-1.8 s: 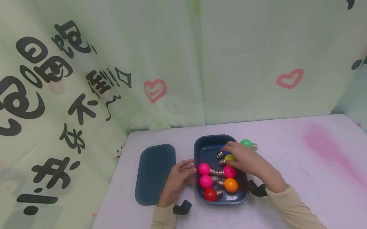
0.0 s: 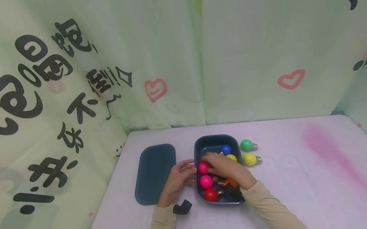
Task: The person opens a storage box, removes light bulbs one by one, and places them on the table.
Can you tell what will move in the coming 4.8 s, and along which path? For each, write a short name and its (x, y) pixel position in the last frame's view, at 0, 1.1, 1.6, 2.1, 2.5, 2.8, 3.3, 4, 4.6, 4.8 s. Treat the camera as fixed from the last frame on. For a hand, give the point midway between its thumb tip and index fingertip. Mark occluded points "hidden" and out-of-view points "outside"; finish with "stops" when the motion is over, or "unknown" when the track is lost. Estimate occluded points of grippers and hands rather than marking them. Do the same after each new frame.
pink light bulb: (205, 168) (213, 161) (224, 157) (239, 156) (246, 157) (250, 159) (253, 163) (254, 165) stops
right hand: (208, 166) (216, 162) (226, 159) (241, 159) (247, 159) (252, 160) (254, 164) (255, 166) stops

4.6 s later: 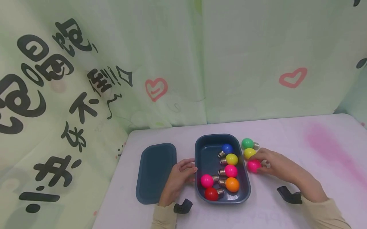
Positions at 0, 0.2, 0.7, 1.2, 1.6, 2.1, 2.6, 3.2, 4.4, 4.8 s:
pink light bulb: (209, 181) (209, 181) (209, 181) (209, 181) (209, 181) (209, 181) (209, 181) (207, 180) (212, 174) (219, 171)
right hand: (256, 167) (256, 166) (255, 166) (249, 163) (239, 161) (225, 164) (217, 169) (211, 174) (215, 173) (222, 172)

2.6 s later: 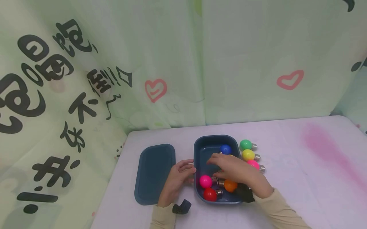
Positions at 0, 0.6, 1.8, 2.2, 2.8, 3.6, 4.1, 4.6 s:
pink light bulb: (207, 181) (206, 181) (210, 175) (217, 173) (233, 169) (248, 171) (255, 173) (257, 178)
right hand: (215, 170) (210, 175) (214, 174) (221, 174) (236, 171) (250, 173) (258, 176) (259, 180)

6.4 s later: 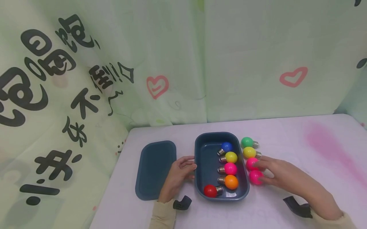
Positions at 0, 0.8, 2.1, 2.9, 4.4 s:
red light bulb: (212, 191) (212, 191) (212, 191) (210, 188) (219, 183)
right hand: (259, 176) (242, 175) (216, 186) (211, 189) (221, 185)

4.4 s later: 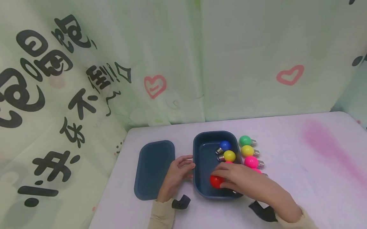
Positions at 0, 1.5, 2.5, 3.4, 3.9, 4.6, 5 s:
red light bulb: (218, 181) (253, 180) (260, 189) stops
right hand: (220, 184) (254, 186) (261, 192) (261, 194) (261, 191) (260, 188) (256, 184)

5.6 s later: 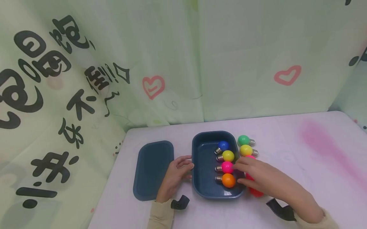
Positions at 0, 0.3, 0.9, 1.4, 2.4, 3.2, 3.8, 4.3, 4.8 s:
orange light bulb: (227, 181) (227, 181) (226, 180) (223, 183) (223, 181) (234, 173) (246, 168) (260, 167) (269, 168)
right hand: (239, 178) (234, 178) (227, 182) (226, 185) (228, 184) (238, 177) (251, 175) (262, 173) (271, 174)

